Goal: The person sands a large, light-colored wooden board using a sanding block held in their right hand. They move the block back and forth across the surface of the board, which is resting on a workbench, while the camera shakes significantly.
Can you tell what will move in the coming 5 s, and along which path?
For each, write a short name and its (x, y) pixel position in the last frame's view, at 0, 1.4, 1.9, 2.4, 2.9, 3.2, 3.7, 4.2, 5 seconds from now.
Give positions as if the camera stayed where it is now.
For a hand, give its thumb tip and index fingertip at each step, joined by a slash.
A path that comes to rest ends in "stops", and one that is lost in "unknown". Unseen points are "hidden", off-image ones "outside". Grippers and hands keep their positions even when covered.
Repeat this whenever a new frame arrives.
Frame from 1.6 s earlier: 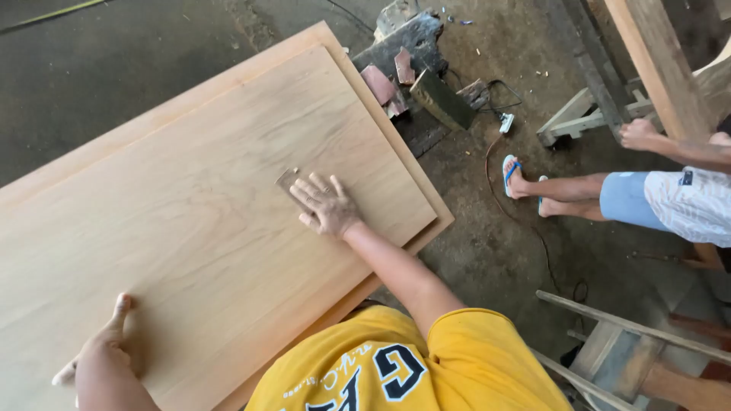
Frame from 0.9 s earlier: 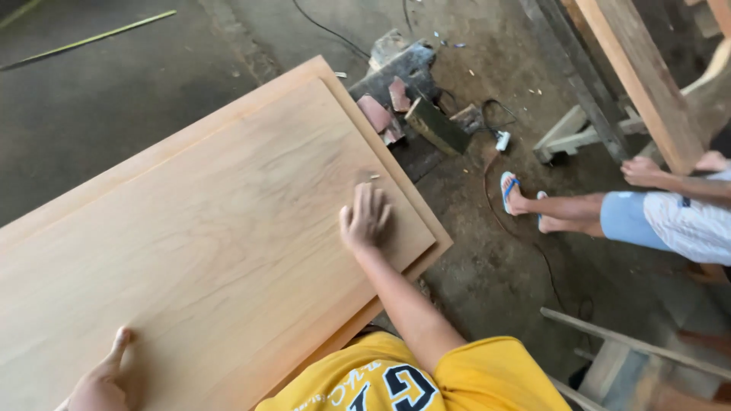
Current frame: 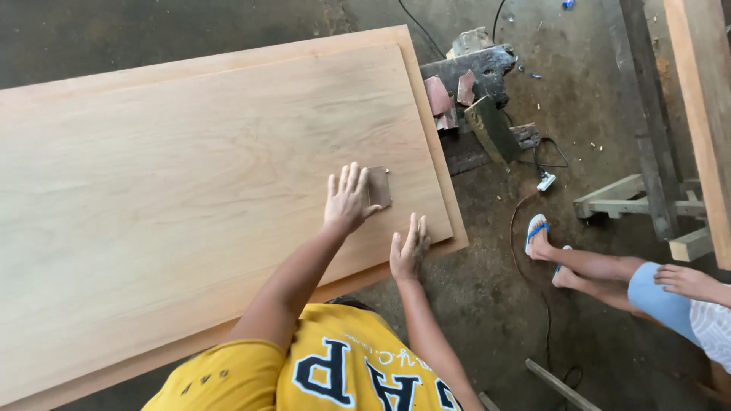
small brown sanding block: (378, 187) (446, 170) (283, 203) (336, 207) (138, 261) (301, 242) (280, 241) (263, 240) (187, 145)
left hand: (376, 209)/(363, 170) (229, 242)/(144, 214) (288, 228)/(236, 181) (345, 240)/(332, 200) (200, 243)/(149, 240) (332, 282)/(313, 241) (315, 274)/(289, 238) (311, 267)/(279, 234) (241, 150)/(209, 129)
right hand: (396, 232)/(412, 211) (422, 168)/(434, 157) (368, 203)/(377, 182) (404, 214)/(413, 194) (403, 212)/(412, 193) (402, 212)/(410, 194) (401, 211)/(410, 193) stops

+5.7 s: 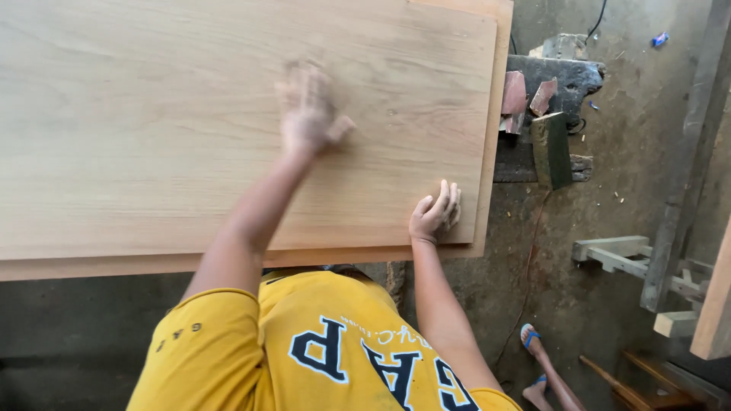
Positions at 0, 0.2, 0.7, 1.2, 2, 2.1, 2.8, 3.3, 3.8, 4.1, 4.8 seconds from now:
small brown sanding block: (303, 79) (346, 104) (338, 66) (147, 110) (290, 162) (239, 149) (295, 156) (156, 113) (152, 141) outside outside
left hand: (347, 126)/(320, 82) (365, 149)/(355, 103) (364, 114)/(351, 73) (220, 123)/(167, 97) (318, 203)/(295, 158) (274, 184)/(244, 148) (313, 195)/(301, 152) (196, 154)/(160, 107) (186, 180)/(149, 142) (62, 149)/(3, 123) (6, 183)/outside
right hand: (432, 197)/(445, 182) (428, 198)/(444, 181) (427, 197)/(443, 181) (429, 200)/(443, 183) (427, 202)/(440, 185) (428, 202)/(441, 186) (422, 200)/(439, 186) (320, 186)/(340, 170) (309, 192)/(324, 176) (309, 189)/(325, 172) (306, 187)/(322, 168)

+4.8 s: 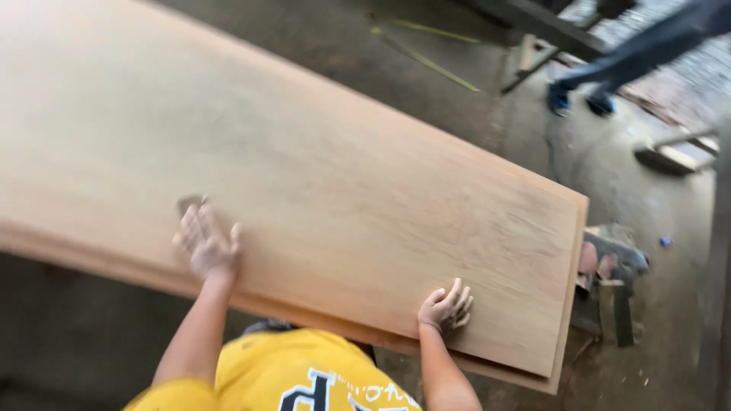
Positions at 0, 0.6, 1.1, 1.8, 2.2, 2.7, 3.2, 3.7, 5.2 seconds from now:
small brown sanding block: (193, 210) (206, 234) (178, 223) (220, 244) (67, 218) (48, 175) outside outside (15, 165)
left hand: (244, 229)/(211, 206) (238, 267)/(223, 236) (227, 255)/(202, 225) (239, 278)/(220, 244) (129, 251)/(95, 219) (88, 221)/(55, 184) (51, 196)/(13, 159) outside (1, 189)/(25, 172)
right hand: (441, 292)/(459, 280) (441, 294)/(455, 282) (441, 294)/(457, 282) (441, 295)/(456, 283) (416, 293)/(431, 289) (318, 248)/(337, 244) (313, 246)/(332, 242) (313, 245)/(333, 242) outside/(33, 169)

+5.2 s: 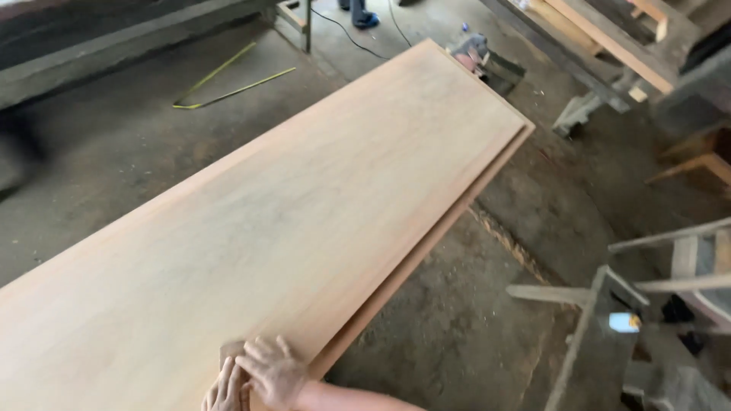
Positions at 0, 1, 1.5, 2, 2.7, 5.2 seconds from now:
small brown sanding block: (233, 358) outside outside (161, 410) outside (227, 343)
right hand: (249, 375)/(242, 350) outside outside outside/(156, 399) outside (205, 325)/(232, 324)

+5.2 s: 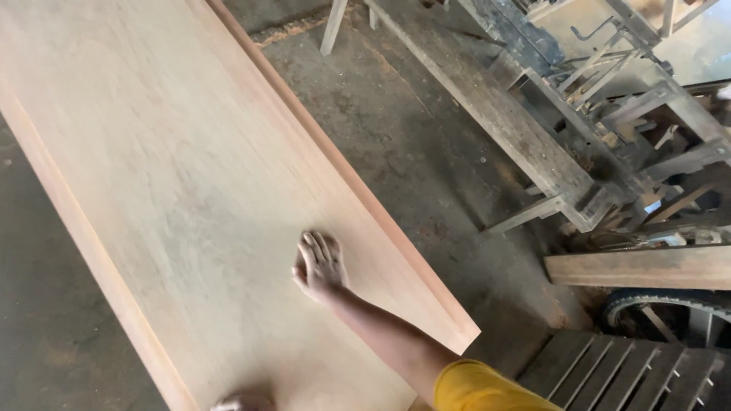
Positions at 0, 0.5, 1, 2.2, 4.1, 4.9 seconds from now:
small brown sanding block: (316, 248) (330, 274) (331, 295) (361, 309) (319, 238) (362, 334)
right hand: (296, 269)/(300, 242) (312, 289)/(328, 258) (317, 327)/(310, 301) (350, 324)/(347, 298) (308, 259)/(312, 229) (356, 363)/(349, 332)

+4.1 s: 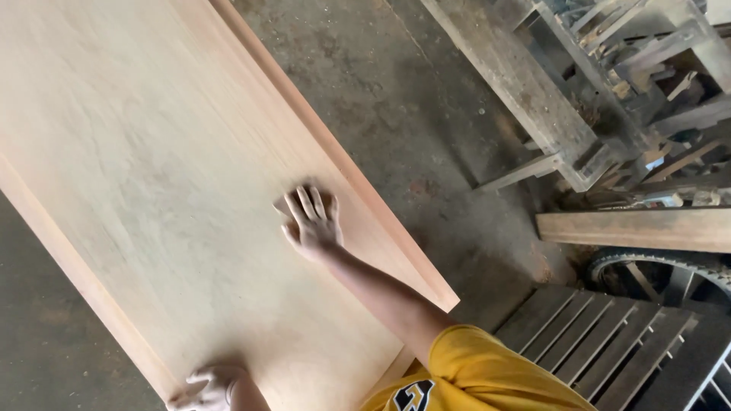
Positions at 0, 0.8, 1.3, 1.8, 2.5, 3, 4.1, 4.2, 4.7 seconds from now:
small brown sanding block: (296, 202) (342, 299) (312, 323) (253, 290) (250, 265) (282, 314) (334, 347) (311, 325) (289, 325)
left hand: (188, 375)/(169, 404) (181, 392)/(165, 409) (189, 378)/(171, 401) (181, 370)/(161, 398) (284, 280)/(235, 269) (307, 331)/(275, 308) (373, 354)/(338, 338) (350, 329)/(312, 316) (325, 334)/(293, 316)
right hand: (285, 224)/(288, 193) (337, 327)/(328, 299) (307, 345)/(295, 322) (259, 311)/(240, 289) (343, 261)/(342, 239) (359, 277)/(352, 258) (376, 281)/(365, 267) (377, 286)/(365, 272) (377, 288)/(365, 272)

